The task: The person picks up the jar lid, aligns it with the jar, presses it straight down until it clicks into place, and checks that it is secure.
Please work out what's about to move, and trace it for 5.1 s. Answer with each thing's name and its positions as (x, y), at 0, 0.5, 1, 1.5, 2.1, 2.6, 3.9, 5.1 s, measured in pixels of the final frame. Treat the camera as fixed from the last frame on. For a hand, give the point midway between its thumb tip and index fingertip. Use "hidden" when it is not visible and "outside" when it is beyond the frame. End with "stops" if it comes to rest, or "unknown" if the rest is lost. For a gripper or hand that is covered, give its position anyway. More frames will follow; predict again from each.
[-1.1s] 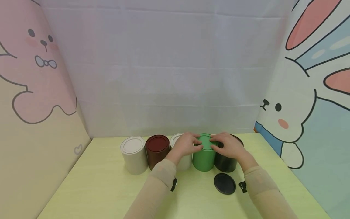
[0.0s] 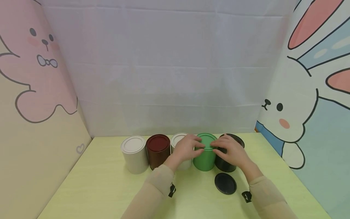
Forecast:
left hand: (203, 148) (203, 149) (203, 148) (204, 149) (210, 151) (217, 160) (219, 176) (219, 183)
right hand: (212, 149) (211, 150) (211, 150) (212, 150) (216, 152) (222, 158) (230, 178) (230, 184)

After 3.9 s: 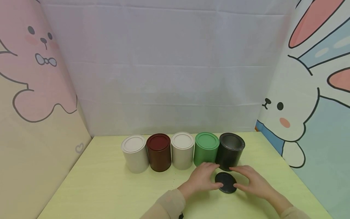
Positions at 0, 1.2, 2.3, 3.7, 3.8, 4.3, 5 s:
black jar lid: (226, 182) (226, 182) (225, 183) (231, 168) (231, 167) (232, 160) (233, 149)
left hand: (220, 175) (220, 182) (219, 183) (224, 167) (224, 166) (225, 160) (226, 149)
right hand: (231, 177) (231, 183) (228, 185) (237, 170) (237, 169) (238, 163) (238, 152)

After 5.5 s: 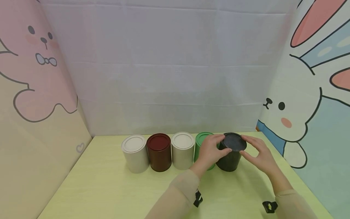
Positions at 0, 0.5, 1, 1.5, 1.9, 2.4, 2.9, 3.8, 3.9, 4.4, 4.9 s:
left hand: (227, 143) (227, 141) (227, 143) (227, 144) (230, 150) stops

